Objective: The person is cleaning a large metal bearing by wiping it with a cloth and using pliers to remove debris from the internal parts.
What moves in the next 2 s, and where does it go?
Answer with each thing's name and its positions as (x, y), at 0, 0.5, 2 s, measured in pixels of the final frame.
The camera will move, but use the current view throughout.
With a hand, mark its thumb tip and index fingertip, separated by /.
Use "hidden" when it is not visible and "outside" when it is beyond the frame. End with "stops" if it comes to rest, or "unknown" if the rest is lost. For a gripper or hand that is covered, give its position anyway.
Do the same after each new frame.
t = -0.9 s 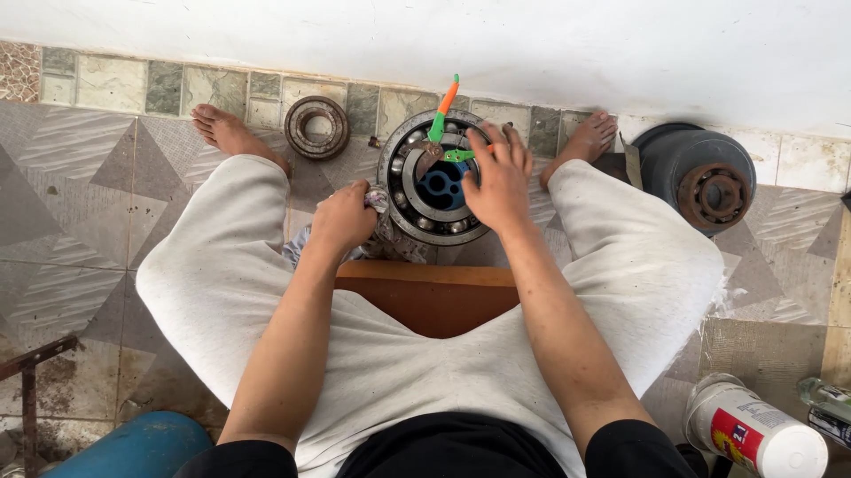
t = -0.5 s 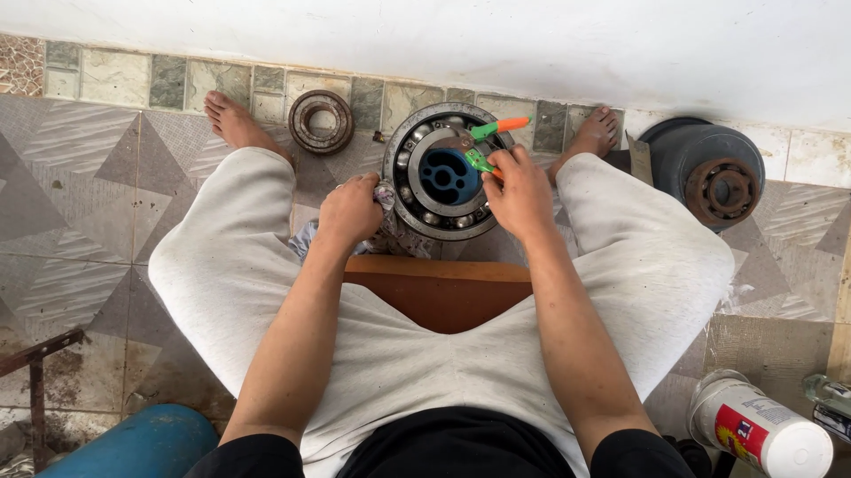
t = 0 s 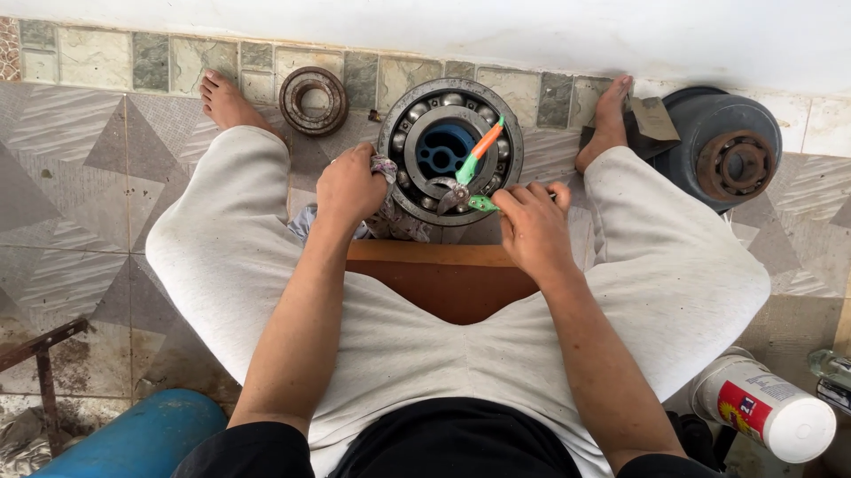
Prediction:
pliers with green and orange handles: (471, 183) (486, 191) (496, 197)
left hand: (372, 178)/(373, 166) (381, 173)/(375, 165) (431, 203)/(438, 188)
right hand: (503, 213)/(504, 217) (495, 228)/(499, 218) (477, 202)/(478, 207)

